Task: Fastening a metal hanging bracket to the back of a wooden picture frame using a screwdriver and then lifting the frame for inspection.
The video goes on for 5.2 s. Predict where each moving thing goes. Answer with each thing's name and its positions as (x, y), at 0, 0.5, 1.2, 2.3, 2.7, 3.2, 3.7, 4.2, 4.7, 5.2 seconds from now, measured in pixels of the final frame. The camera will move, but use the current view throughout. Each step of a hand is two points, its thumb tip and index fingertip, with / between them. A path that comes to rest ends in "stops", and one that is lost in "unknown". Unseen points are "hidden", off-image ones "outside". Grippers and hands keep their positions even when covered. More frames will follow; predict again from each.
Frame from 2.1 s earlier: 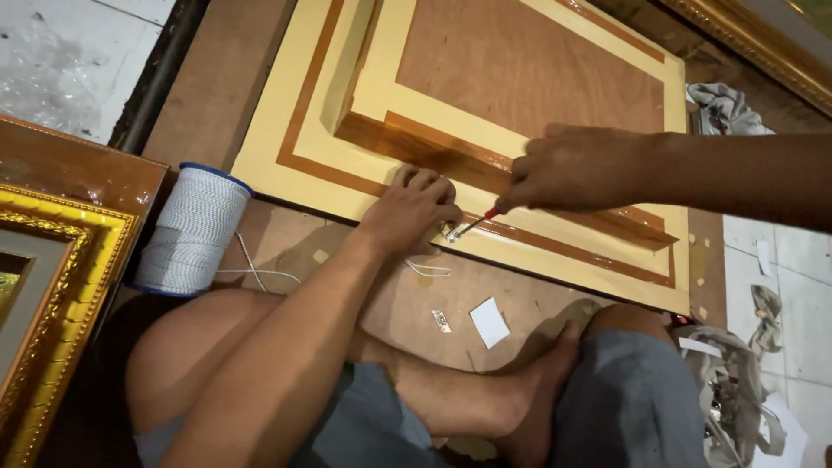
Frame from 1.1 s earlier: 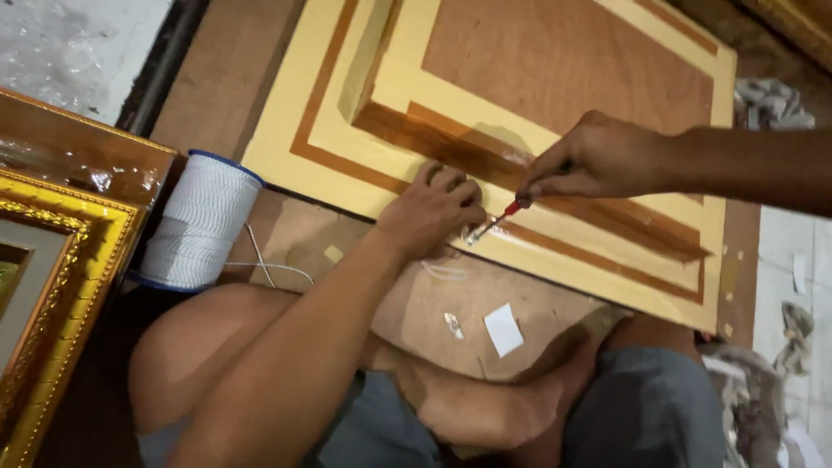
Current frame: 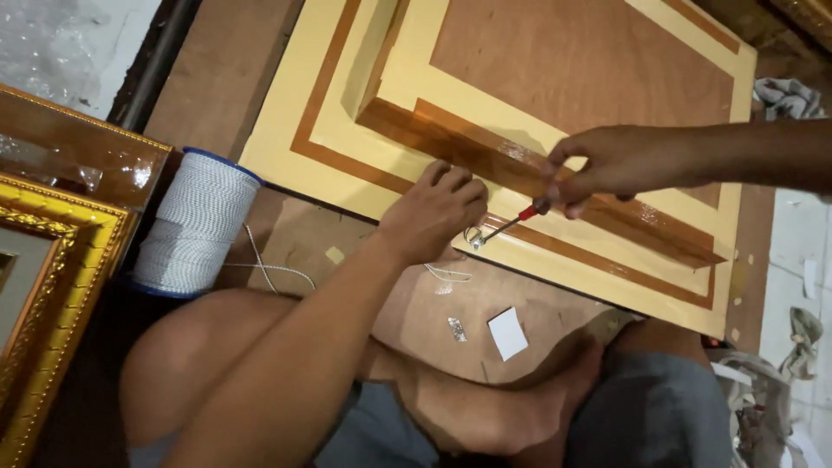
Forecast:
red and black screwdriver: (529, 212) (533, 216) (534, 218) (537, 220) (545, 236) (598, 241) (600, 250) (529, 289) (519, 292) (518, 292)
left hand: (459, 239)/(478, 203) (454, 235)/(479, 211) (461, 247)/(480, 206) (458, 248)/(471, 216) (437, 255)/(460, 191) (357, 246)/(358, 198) (349, 182)/(329, 130) (324, 165)/(306, 147) (335, 173)/(315, 153) (329, 172)/(315, 150)
right hand: (547, 193)/(553, 196) (560, 204)/(540, 198) (574, 228)/(547, 215) (558, 207)/(556, 205) (584, 225)/(574, 225) (615, 272)/(608, 252) (595, 290)/(602, 261) (551, 314)/(547, 287) (540, 317)/(537, 288) (540, 317)/(535, 287)

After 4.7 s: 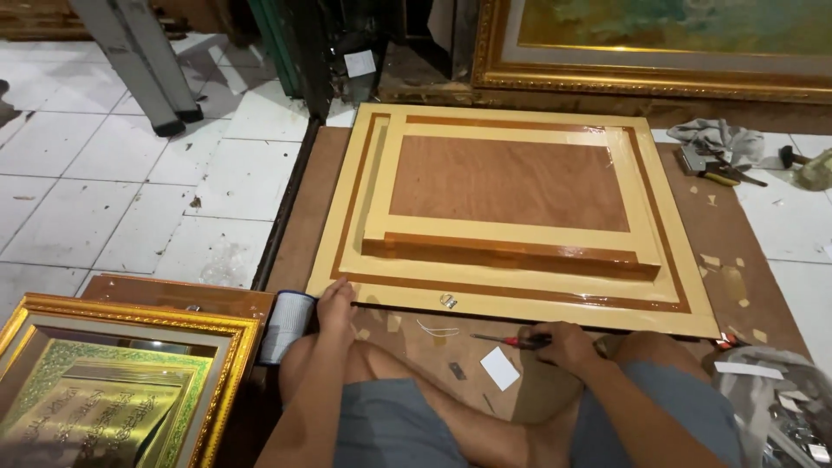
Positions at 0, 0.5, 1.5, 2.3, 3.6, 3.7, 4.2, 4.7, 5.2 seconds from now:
wooden picture frame with taped back: (507, 195) (507, 195) (507, 195) (499, 210) (502, 208) (502, 201) (494, 145) (497, 162) (511, 157)
red and black screwdriver: (516, 342) (514, 342) (507, 373) (523, 384) hidden hidden hidden hidden hidden
left hand: (350, 285)/(343, 279) (348, 286)/(343, 278) (348, 289)/(345, 278) (345, 204)/(329, 203) (336, 148)/(316, 172) (332, 134)/(298, 157) (262, 65)/(266, 111) (249, 13)/(244, 62) outside
right hand: (535, 356)/(528, 335) (533, 355)/(524, 334) (523, 378)/(514, 364) (645, 197)/(657, 202) (703, 147)/(701, 168) (718, 136)/(731, 176) outside/(819, 101) outside/(806, 118) outside

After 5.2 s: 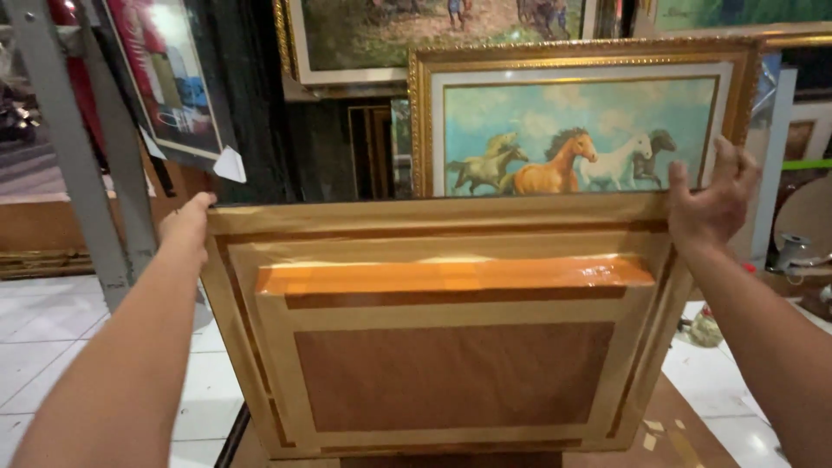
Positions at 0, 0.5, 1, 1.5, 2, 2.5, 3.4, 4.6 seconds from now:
wooden picture frame with taped back: (455, 344) (465, 349) (472, 353) (481, 359) (372, 238) (379, 219) (503, 241) (554, 265)
left hand: (216, 196)/(192, 216) (211, 197)/(196, 214) (210, 287)/(225, 321) (199, 252)/(217, 285) outside (178, 27)/(165, 68) (303, 99)/(304, 132) (383, 184)/(370, 194)
right hand: (674, 163)/(718, 136) (371, 238)/(388, 205) (356, 235)/(396, 217) (402, 198)/(436, 184) (496, 78)/(511, 102) (538, 80)/(548, 105) (708, 98)/(714, 104) (609, 30)/outside

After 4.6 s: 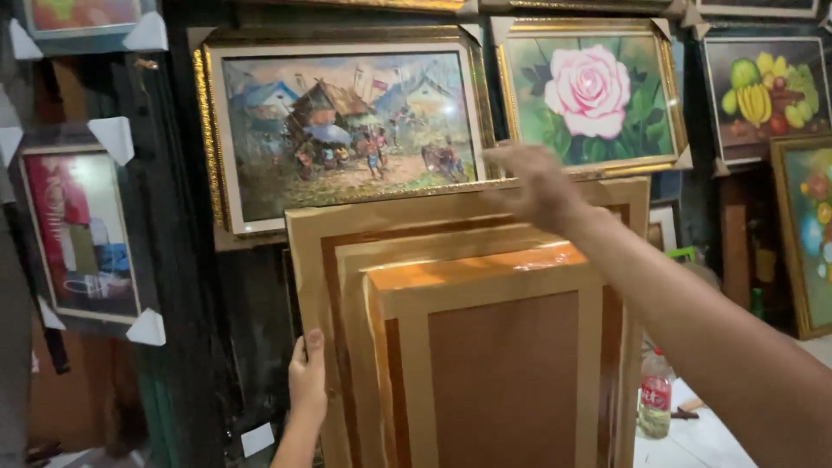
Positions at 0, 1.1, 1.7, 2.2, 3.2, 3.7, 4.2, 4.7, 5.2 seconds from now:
wooden picture frame with taped back: (491, 383) (526, 370) (364, 435) outside outside outside outside outside outside
left hand: (314, 329)/(303, 338) (323, 383)/(330, 414) (302, 302)/(232, 328) (327, 348)/(288, 348) (116, 395)/(87, 398) (53, 394)/(38, 410) (96, 404)/(77, 424) outside outside
right hand: (482, 194)/(477, 157) (451, 165)/(486, 157) (552, 260)/(565, 301) (547, 339)/(542, 368) (558, 301)/(564, 335) (586, 309)/(576, 340) (581, 320)/(587, 350) outside outside

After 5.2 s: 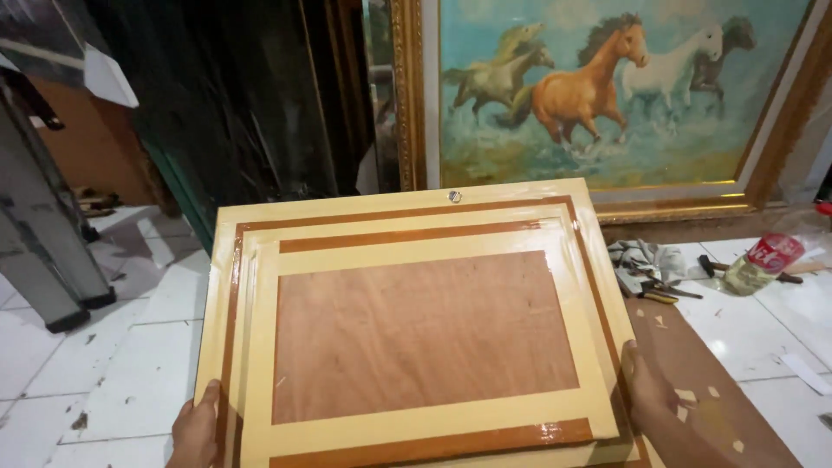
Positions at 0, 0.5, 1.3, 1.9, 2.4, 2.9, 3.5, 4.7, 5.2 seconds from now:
wooden picture frame with taped back: (419, 338) (417, 357) (416, 370) (735, 447) stops
left hand: (214, 379)/(191, 405) (231, 403)/(198, 426) (236, 411)/(212, 426) (399, 428)/(356, 392) outside outside outside outside outside
right hand: (633, 339)/(656, 382) (625, 354)/(634, 393) (625, 355)/(629, 389) (487, 381)/(496, 376) outside outside outside outside outside

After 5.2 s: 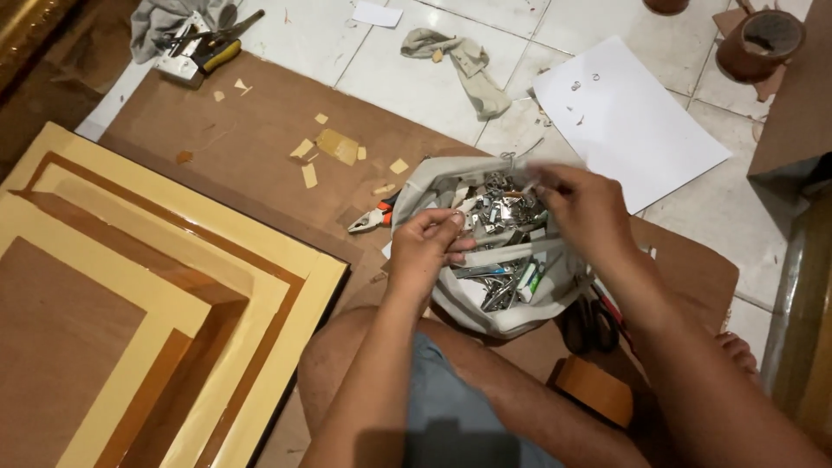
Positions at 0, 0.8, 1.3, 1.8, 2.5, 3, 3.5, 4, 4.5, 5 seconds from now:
small metal ring hanger bracket: (462, 224) (481, 260) (475, 232) (472, 232) (478, 231) (479, 232) (478, 236) (476, 229) hidden hidden
left hand: (459, 219)/(458, 214) (496, 267)/(494, 262) (484, 255)/(484, 252) (489, 257)/(487, 252) (494, 258)/(490, 253) (492, 256)/(492, 252) (492, 254)/(489, 250) (495, 259)/(491, 252) (510, 279)/(507, 274) (487, 250)/(482, 244)
right hand: (534, 198)/(533, 178) (524, 211)/(517, 198) (533, 217)/(525, 211) (536, 217)/(530, 211) (514, 221)/(504, 211) (511, 208)/(503, 200) (519, 199)/(523, 191) (515, 214)/(513, 208) (523, 242)/(520, 233) (517, 213)/(524, 204)

